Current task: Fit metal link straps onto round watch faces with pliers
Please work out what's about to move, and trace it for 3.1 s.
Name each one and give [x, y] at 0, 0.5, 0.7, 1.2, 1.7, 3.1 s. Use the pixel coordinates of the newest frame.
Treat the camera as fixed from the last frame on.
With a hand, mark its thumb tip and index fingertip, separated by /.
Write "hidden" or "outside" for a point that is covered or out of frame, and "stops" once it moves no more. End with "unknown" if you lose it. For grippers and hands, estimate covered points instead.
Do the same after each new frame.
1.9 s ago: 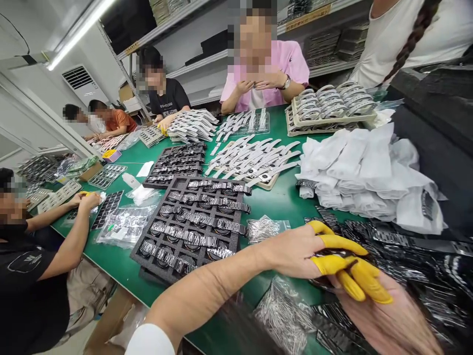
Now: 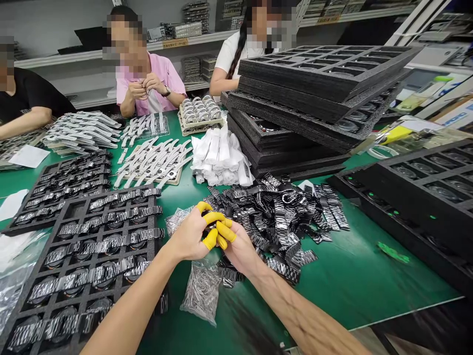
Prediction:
black watch with metal link strap: [211, 229] [203, 222] [203, 217] [210, 220] [80, 209] hidden
left hand: [215, 232]/[225, 222] [206, 208]/[203, 198] [200, 208]/[198, 194] [203, 227]/[200, 228] [85, 207]/[87, 199] unknown
right hand: [217, 223]/[215, 230] [216, 225]/[211, 225] [215, 217]/[215, 216] [216, 226]/[217, 210] [207, 241]/[200, 230] [160, 265]/[162, 264]

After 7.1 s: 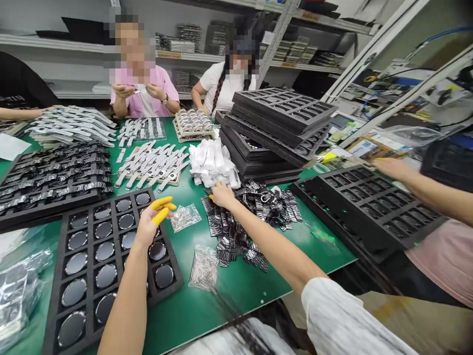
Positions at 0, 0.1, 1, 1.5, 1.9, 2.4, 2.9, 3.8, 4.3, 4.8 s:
black metal link strap: hidden hidden [173, 216] [180, 219] [183, 220] [199, 219] [201, 221] [201, 228] [199, 232] [200, 238]
left hand: [168, 209]/[171, 199] [175, 206]/[176, 200] [174, 209]/[183, 210] [179, 213]/[189, 218] [195, 216]/[195, 222] [202, 218]/[202, 227] [204, 222]/[204, 221] [204, 220]/[203, 222] [156, 290]/[170, 278] [153, 278]/[169, 275]
right hand: [212, 195]/[212, 194] [213, 193]/[212, 194] [211, 263]/[209, 265] [210, 261]/[213, 262] [204, 234]/[208, 237] [212, 215]/[213, 218] [206, 217]/[208, 218] [214, 221]/[211, 221] [211, 220]/[209, 220] [207, 226]/[204, 228]

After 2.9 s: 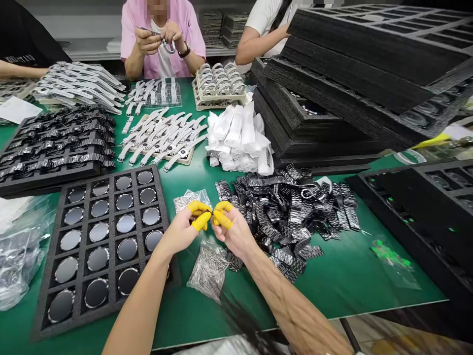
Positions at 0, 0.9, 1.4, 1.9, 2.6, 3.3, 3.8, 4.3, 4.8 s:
black metal link strap: [208, 214] [206, 225] [202, 229] [203, 237] [205, 243] [203, 237] stops
round black watch face: [160, 272] [160, 272] [160, 272] [155, 274] [187, 206] [198, 218] [202, 224] stops
left hand: [212, 216]/[212, 214] [210, 217]/[210, 215] [146, 285]/[164, 272] [143, 272]/[162, 269] [192, 201]/[181, 199] [194, 229]/[206, 213] [188, 225]/[213, 213] [205, 229]/[216, 216] [206, 231]/[215, 221]
right hand: [214, 211]/[217, 211] [224, 219]/[221, 216] [221, 218]/[218, 215] [213, 224]/[211, 223] [208, 223]/[205, 229] [205, 226]/[201, 234] [204, 228]/[203, 238] [209, 221]/[207, 232] [207, 224]/[207, 234]

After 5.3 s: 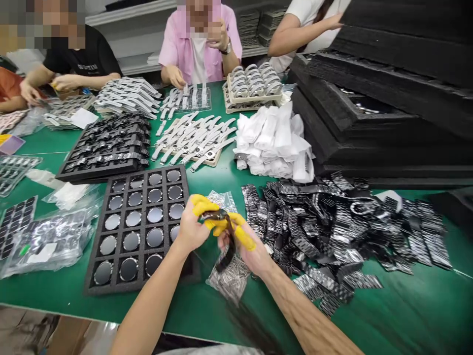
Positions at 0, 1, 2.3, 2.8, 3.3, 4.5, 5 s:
black metal link strap: [228, 248] [202, 219] [216, 225] [220, 229] [225, 227] [227, 234] [221, 218]
round black watch face: [213, 216] [199, 204] [220, 218] [218, 228] [222, 222] [223, 225] [209, 216]
left hand: [217, 213]/[213, 209] [215, 204]/[208, 199] [213, 225]/[226, 207] [234, 239]/[238, 227] [210, 224]/[235, 213] [228, 229]/[239, 220] [209, 216]/[209, 191]
right hand: [228, 227]/[222, 228] [228, 256]/[229, 259] [235, 218]/[239, 213] [231, 228]/[232, 218] [225, 230]/[223, 238] [231, 223]/[228, 232] [223, 223]/[224, 212]

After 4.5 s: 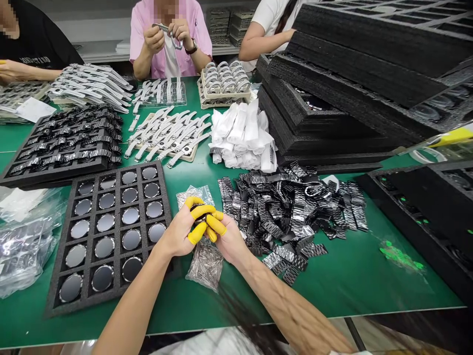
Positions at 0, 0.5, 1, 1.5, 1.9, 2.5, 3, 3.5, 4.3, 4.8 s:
black metal link strap: [205, 227] [200, 213] [166, 259] [171, 257] stops
round black watch face: [201, 219] [188, 212] [161, 261] stops
black metal link strap: hidden hidden hidden hidden hidden [251, 195] [210, 204] [191, 210] [202, 200] [213, 207]
left hand: [206, 222]/[216, 212] [187, 212]/[187, 186] [143, 278]/[157, 256] [150, 267]/[160, 255] [186, 226]/[194, 214] [205, 195]/[211, 191] [204, 209]/[206, 202] [191, 210]/[194, 205] [199, 199]/[198, 193] [211, 214]/[216, 208]
right hand: [208, 216]/[206, 226] [202, 217]/[202, 206] [188, 258]/[173, 268] [201, 236]/[191, 224] [235, 209]/[230, 195] [255, 185]/[255, 181] [226, 207]/[220, 196] [210, 250]/[211, 253] [215, 226]/[219, 231] [228, 214]/[224, 216]

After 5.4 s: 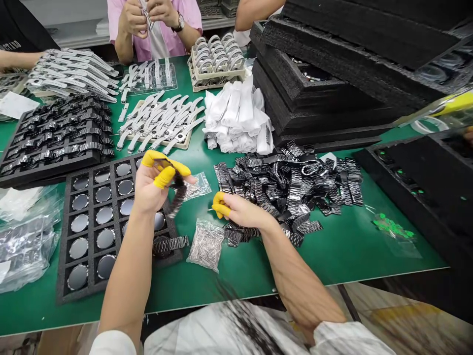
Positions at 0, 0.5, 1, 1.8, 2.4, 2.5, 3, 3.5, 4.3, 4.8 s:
black metal link strap: [177, 187] [183, 185] [203, 191] [197, 210] [198, 212] [197, 213] [204, 220] [201, 214] [201, 215] [172, 208]
round black watch face: [157, 221] [157, 221] [157, 221] [157, 221] [146, 217] [143, 208] [187, 192] [197, 202] [197, 204] [136, 186]
left hand: [173, 168]/[167, 163] [194, 174]/[190, 175] [210, 188]/[208, 192] [164, 207]/[166, 206] [146, 219]/[144, 217] [147, 211]/[143, 209] [195, 194]/[192, 186] [186, 207]/[208, 194] [200, 207]/[209, 196] [147, 179]/[142, 177]
right hand: [212, 208]/[216, 212] [215, 195]/[213, 197] [222, 194]/[220, 194] [217, 203]/[213, 203] [211, 203]/[206, 202] [207, 206]/[202, 205] [202, 203]/[198, 209] [201, 205]/[199, 215] [202, 201]/[202, 212] [183, 225]/[183, 228]

